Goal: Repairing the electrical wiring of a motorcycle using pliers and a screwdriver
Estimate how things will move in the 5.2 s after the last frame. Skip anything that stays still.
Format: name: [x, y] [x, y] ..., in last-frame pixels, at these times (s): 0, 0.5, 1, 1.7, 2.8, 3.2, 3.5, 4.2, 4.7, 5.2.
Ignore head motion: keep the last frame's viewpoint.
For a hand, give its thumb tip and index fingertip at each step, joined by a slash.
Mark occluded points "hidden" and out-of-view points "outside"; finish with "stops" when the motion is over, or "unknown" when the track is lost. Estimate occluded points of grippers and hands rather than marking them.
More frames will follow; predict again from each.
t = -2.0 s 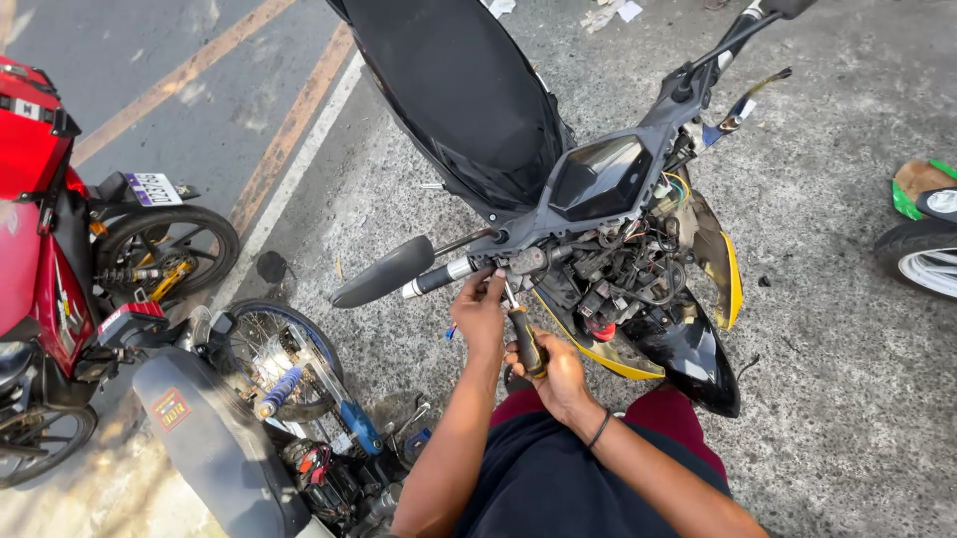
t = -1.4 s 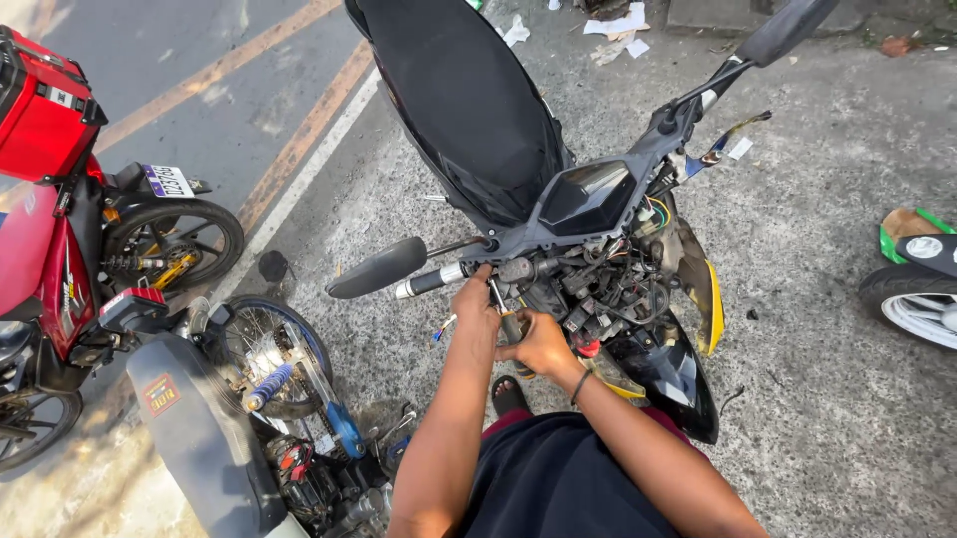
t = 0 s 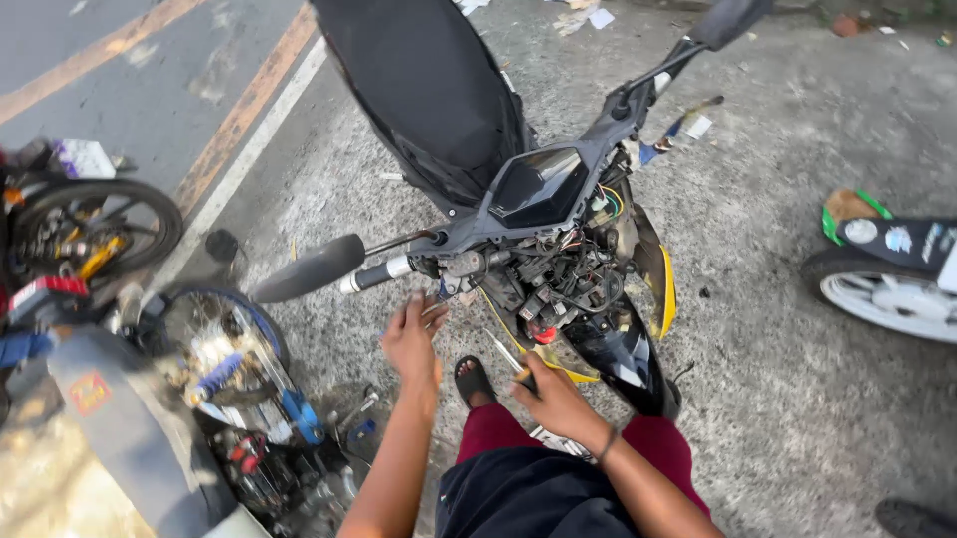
black and orange screwdriver: [519, 369] [632, 375] [635, 399] [552, 282] [557, 280] [553, 266] [553, 264] [572, 262] [572, 247] [577, 256]
taped wire bundle: [565, 257] [565, 257] [565, 257] [565, 257] [562, 245] [561, 242] [544, 242] [553, 245] [569, 244] [566, 254]
left hand: [421, 304]/[425, 300] [510, 419]/[513, 419] [558, 414]/[550, 405] [505, 252]/[501, 246] [501, 257]/[505, 266] [496, 254]/[491, 250] [489, 248]/[495, 245] [507, 245]/[505, 244] [522, 241]/[518, 251] [516, 247]/[510, 248]
right hand: [515, 387]/[522, 373] [631, 395]/[639, 379] [628, 416]/[631, 409] [540, 285]/[527, 245] [558, 260]/[546, 273] [559, 258]/[537, 237] [546, 250]/[528, 218] [552, 247]/[532, 222] [548, 249]/[579, 268] [554, 263]/[568, 272]

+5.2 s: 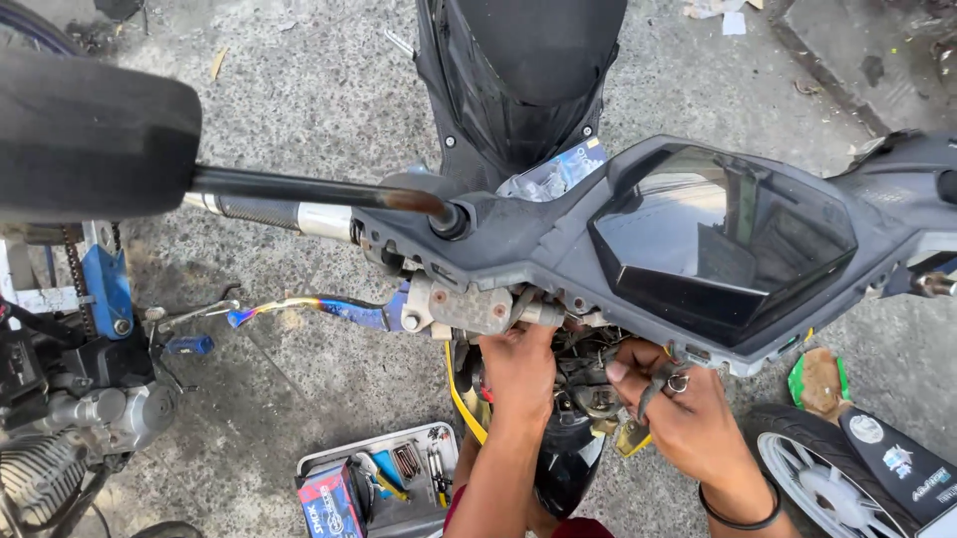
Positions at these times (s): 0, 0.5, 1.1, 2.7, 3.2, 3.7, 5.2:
black and orange screwdriver: [662, 384] [678, 380] hidden [578, 371] [583, 381] hidden [658, 384]
taped wire bundle: [658, 381] [676, 375] [647, 360] hidden hidden hidden [632, 307]
left hand: [561, 296]/[548, 290] [578, 319]/[560, 293] [562, 304]/[555, 320] [547, 329]/[544, 320] [523, 331]/[534, 324] [553, 319]/[561, 312] [562, 288]/[559, 287]
right hand: [614, 366]/[627, 398] [613, 352]/[624, 377] [614, 331]/[626, 362] [640, 309]/[642, 318] [664, 322]/[656, 327] [651, 318]/[635, 319] [643, 339]/[637, 331]

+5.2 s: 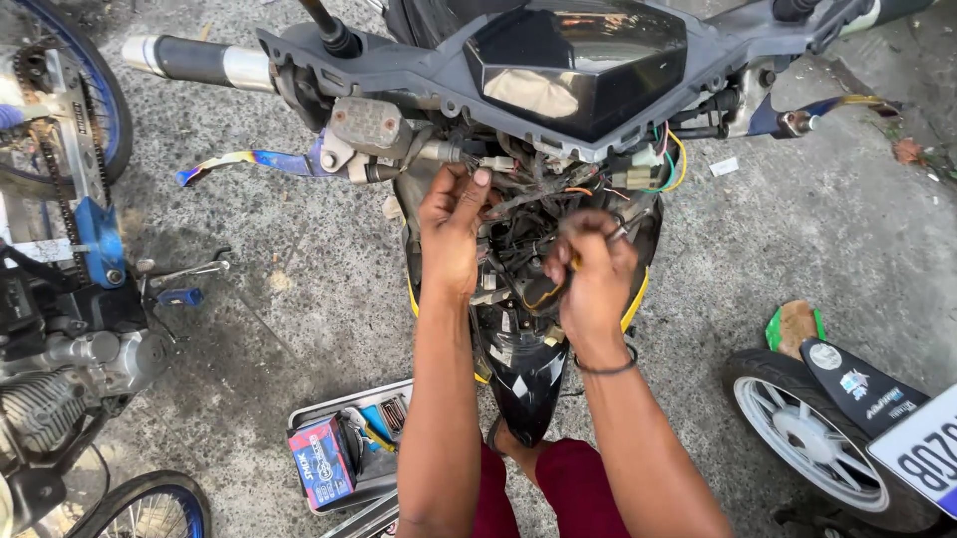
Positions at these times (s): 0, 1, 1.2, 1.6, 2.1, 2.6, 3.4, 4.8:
black and orange screwdriver: [574, 265] [571, 261] [582, 259] [592, 222] [602, 208] [602, 216] [601, 224] [585, 241]
left hand: [482, 174]/[482, 176] [532, 207]/[527, 201] [539, 197]/[532, 190] [527, 214]/[529, 201] [534, 208]/[537, 200] [530, 200]/[535, 199] [532, 199]/[536, 190] [525, 208]/[524, 206]
right hand: [559, 222]/[555, 217] [536, 214]/[551, 217] [555, 216]/[563, 224] [547, 194]/[558, 214] [559, 189]/[566, 205] [556, 195]/[568, 225] [557, 188]/[554, 209] [546, 220]/[543, 235]

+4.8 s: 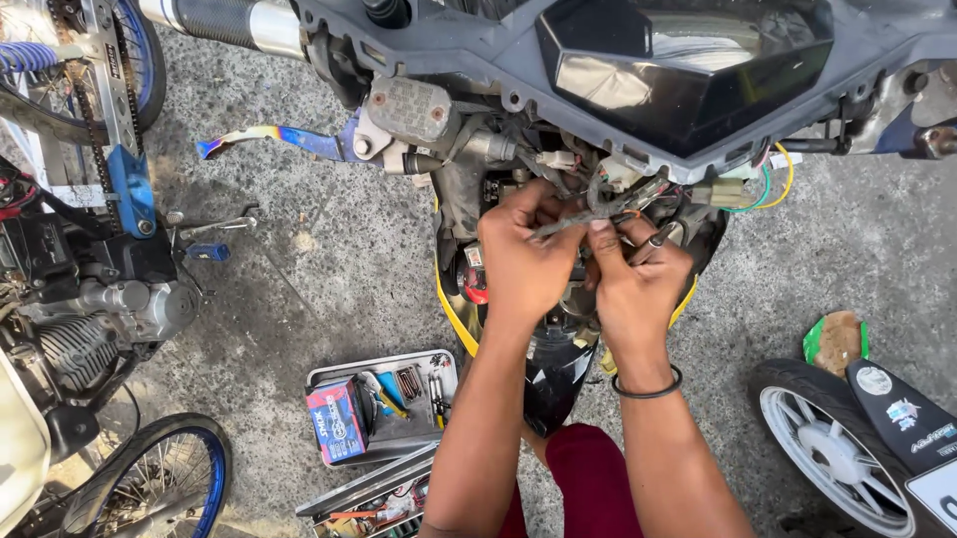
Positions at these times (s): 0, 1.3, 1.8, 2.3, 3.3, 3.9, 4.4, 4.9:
black and orange screwdriver: [640, 254] [616, 290] hidden hidden [611, 286] [618, 285] [611, 267] [600, 291]
taped wire bundle: [598, 212] [606, 227] [602, 233] [596, 228] [604, 233] [609, 234] [615, 218] [609, 229]
left hand: [577, 211]/[576, 209] [554, 189]/[559, 190] [549, 197]/[558, 208] [554, 190]/[565, 203] [561, 204]/[561, 205] [557, 217]/[562, 229] [488, 233]/[480, 259] [554, 220]/[568, 206]
right hand: [597, 225]/[592, 242] [587, 199]/[589, 220] [586, 196]/[593, 210] [581, 198]/[590, 199] [582, 207]/[583, 228] [590, 207]/[596, 221] [593, 198]/[590, 215] [587, 217]/[586, 231]

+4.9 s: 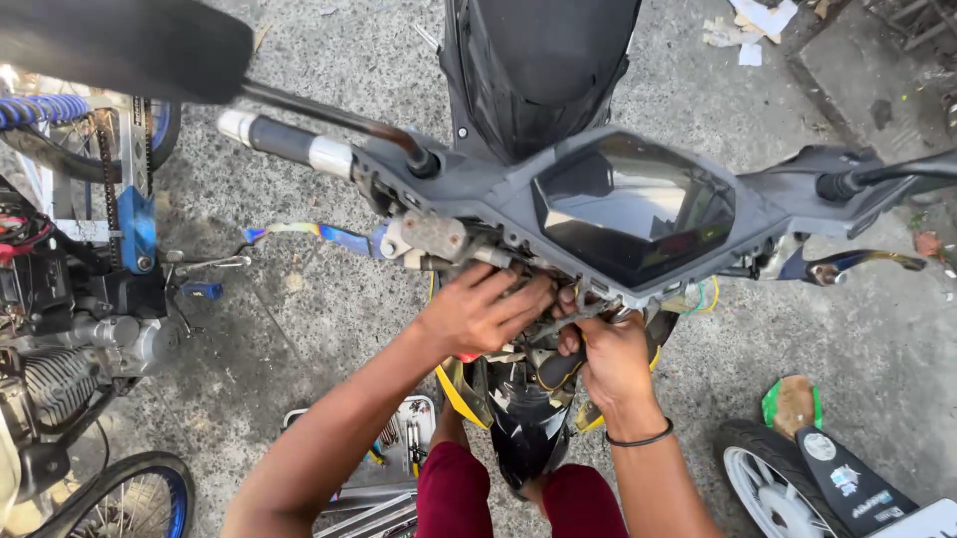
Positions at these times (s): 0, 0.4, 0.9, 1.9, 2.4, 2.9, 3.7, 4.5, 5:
black and orange screwdriver: [576, 354] [589, 315] [568, 332] [563, 336] [581, 343] [484, 464] [416, 447] stops
yellow-handled pliers: [414, 447] [414, 447] [414, 447] [414, 447] [414, 447] [414, 447] [410, 454] [423, 522] [549, 416]
taped wire bundle: [583, 314] [572, 308] [567, 293] [566, 300] [565, 299] hidden hidden hidden [571, 318]
left hand: [538, 307]/[550, 295] [532, 317]/[553, 286] [481, 335]/[481, 340] [543, 287]/[541, 283] [545, 279]/[538, 284] [491, 496]/[485, 466] [419, 450]/[434, 454] [410, 524]/[400, 522] [531, 331]/[528, 310]
right hand: [566, 299]/[564, 310] [551, 290]/[553, 314] [550, 310]/[554, 323] [553, 302]/[550, 324] [553, 311]/[549, 312] [472, 474]/[473, 439] [478, 492]/[475, 482] [412, 518]/[411, 461] [566, 394]/[538, 412]

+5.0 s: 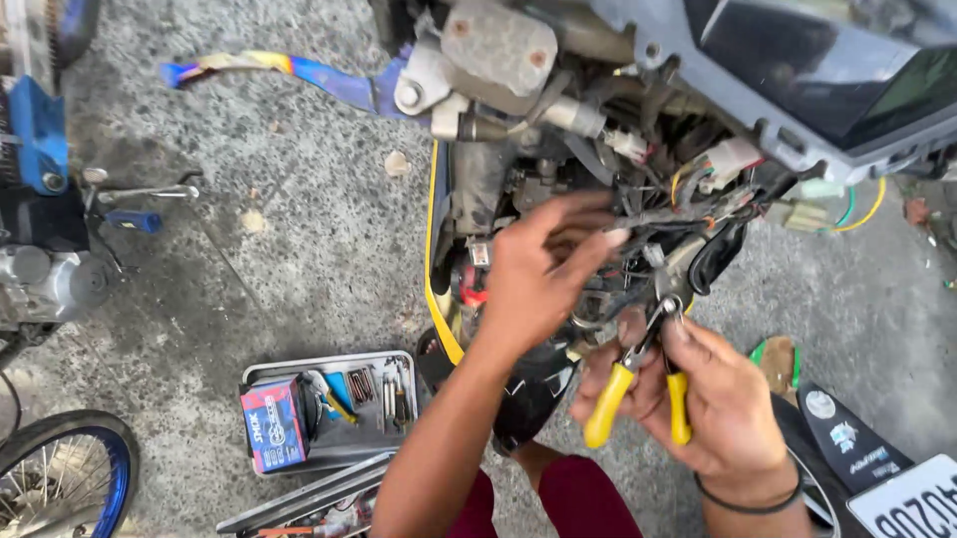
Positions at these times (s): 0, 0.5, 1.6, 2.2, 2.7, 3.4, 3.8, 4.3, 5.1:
yellow-handled pliers: [646, 359] [614, 272] [611, 313] [672, 274] [693, 258] [677, 289] [652, 298] [701, 290] [714, 287]
taped wire bundle: [680, 218] [661, 226] [663, 217] [663, 211] [651, 194] [646, 207] [646, 212] [656, 224] [670, 231]
left hand: [615, 239]/[607, 211] [607, 239]/[610, 192] [624, 228]/[625, 210] [624, 226]/[622, 235] [613, 225]/[602, 242] [625, 201]/[622, 203] [606, 204]/[620, 199] [599, 202]/[592, 206] [606, 209]/[602, 180]
right hand: [669, 329]/[627, 353] [628, 245]/[569, 250] [631, 293]/[599, 305] [647, 251]/[656, 272] [652, 250]/[668, 225] [645, 248]/[651, 238] [629, 254]/[625, 257] [663, 253]/[654, 253] [650, 249]/[679, 238]

